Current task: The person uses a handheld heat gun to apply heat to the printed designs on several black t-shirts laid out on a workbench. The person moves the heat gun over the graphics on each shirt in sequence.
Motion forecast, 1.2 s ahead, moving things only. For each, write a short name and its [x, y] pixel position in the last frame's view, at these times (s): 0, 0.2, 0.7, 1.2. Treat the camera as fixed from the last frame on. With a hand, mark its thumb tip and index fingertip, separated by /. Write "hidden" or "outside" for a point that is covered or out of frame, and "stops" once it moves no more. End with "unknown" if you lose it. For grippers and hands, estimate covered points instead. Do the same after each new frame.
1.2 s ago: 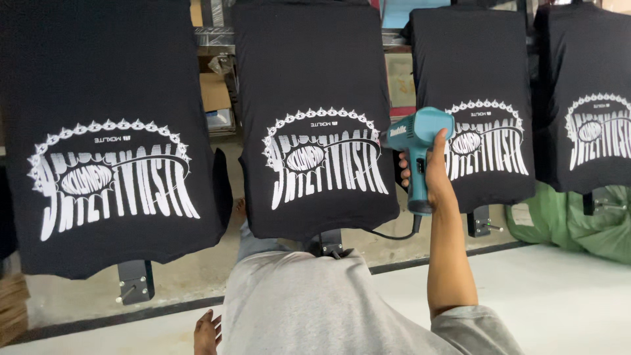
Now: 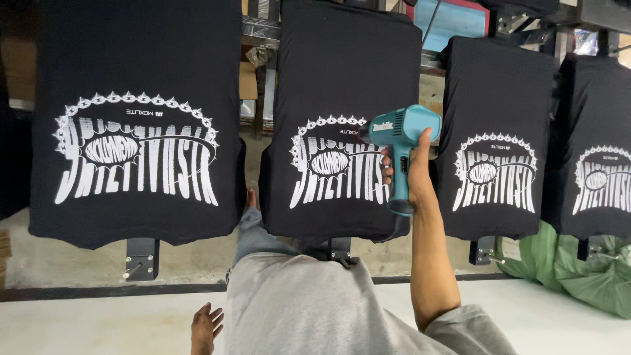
teal heat gun: [401, 139] [397, 137] [380, 133] [390, 135]
right hand: [432, 134]/[386, 158] [426, 132]/[382, 157] [408, 128]/[364, 156] [423, 129]/[375, 155]

